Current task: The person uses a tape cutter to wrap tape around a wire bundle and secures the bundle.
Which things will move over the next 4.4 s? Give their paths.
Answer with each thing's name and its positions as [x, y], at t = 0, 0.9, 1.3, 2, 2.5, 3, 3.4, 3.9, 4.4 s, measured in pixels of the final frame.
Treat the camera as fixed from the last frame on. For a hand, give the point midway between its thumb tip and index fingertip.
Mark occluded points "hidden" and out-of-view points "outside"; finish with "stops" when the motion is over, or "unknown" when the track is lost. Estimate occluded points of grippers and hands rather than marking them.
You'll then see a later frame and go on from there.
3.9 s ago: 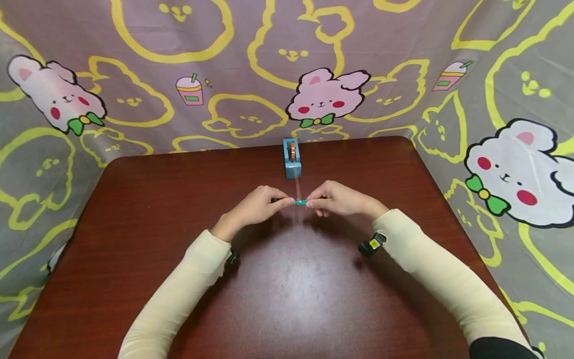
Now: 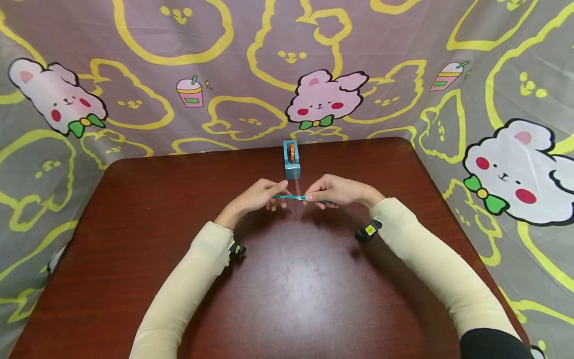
right hand: [306, 203] [306, 205] [306, 203] [305, 188] [304, 200] stops

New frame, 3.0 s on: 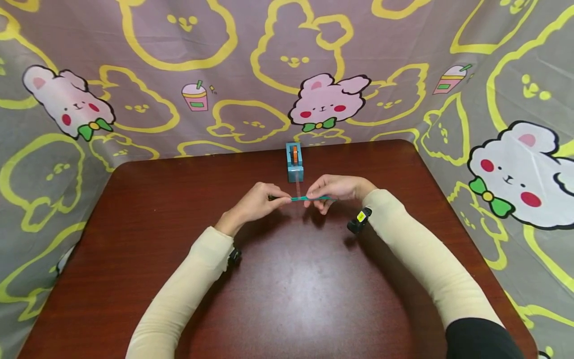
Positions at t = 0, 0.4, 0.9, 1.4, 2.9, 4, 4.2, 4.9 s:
teal wire bundle: [301, 198] [299, 195] [294, 196] [295, 196] [301, 193] [293, 190] stops
left hand: [290, 201] [289, 196] [288, 191] [289, 198] [290, 194] [283, 178] [286, 184] [288, 196]

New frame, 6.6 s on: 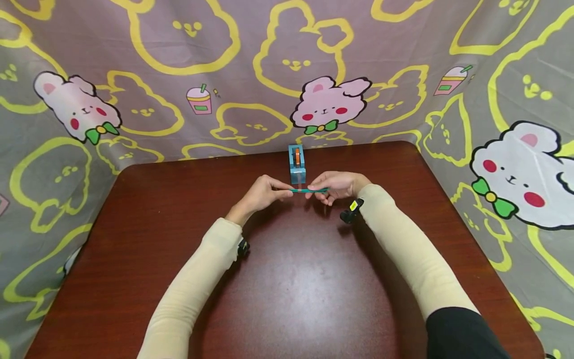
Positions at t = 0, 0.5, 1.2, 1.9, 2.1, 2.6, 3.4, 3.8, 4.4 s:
left hand: [292, 193] [291, 189] [291, 187] [288, 188] [287, 186] [286, 186] [287, 187] [287, 177] [291, 183]
right hand: [308, 193] [309, 188] [309, 189] [311, 182] [314, 169] [310, 178] [312, 186] stops

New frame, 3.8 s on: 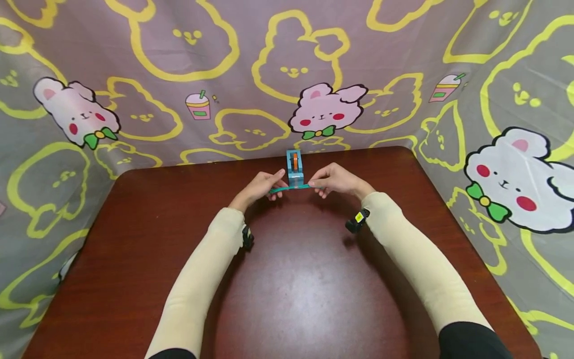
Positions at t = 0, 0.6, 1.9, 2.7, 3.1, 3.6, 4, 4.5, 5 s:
right hand: [310, 186] [310, 187] [306, 182] [310, 181] [308, 183] [309, 185] [308, 180] [312, 170] [310, 177]

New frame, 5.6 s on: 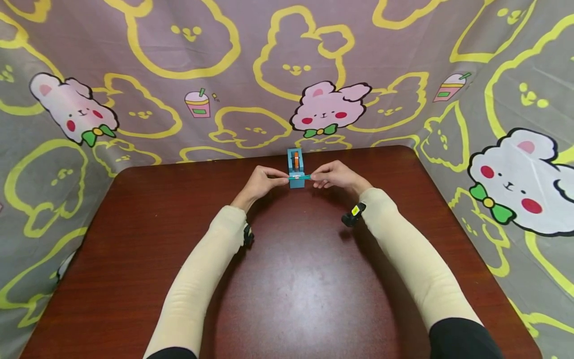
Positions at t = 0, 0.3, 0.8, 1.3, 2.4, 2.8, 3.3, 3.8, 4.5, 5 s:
right hand: [311, 178] [309, 180] [299, 181] [299, 182] [301, 181] [302, 181] [302, 182] [302, 181] [301, 186] [304, 187]

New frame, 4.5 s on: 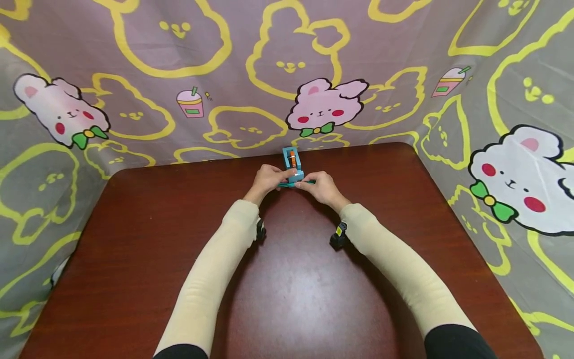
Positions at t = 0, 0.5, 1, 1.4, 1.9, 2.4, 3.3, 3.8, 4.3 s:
teal wire bundle: [295, 183] [295, 184] [295, 190] [296, 191] [296, 190] [295, 193] [298, 197] [298, 193] [297, 190]
left hand: [291, 175] [285, 179] [283, 195] [283, 195] [284, 193] [283, 195] [281, 199] [280, 196] [270, 190]
right hand: [298, 186] [301, 187] [302, 188] [303, 189] [296, 193] [297, 200] [316, 200] [320, 190] [322, 188]

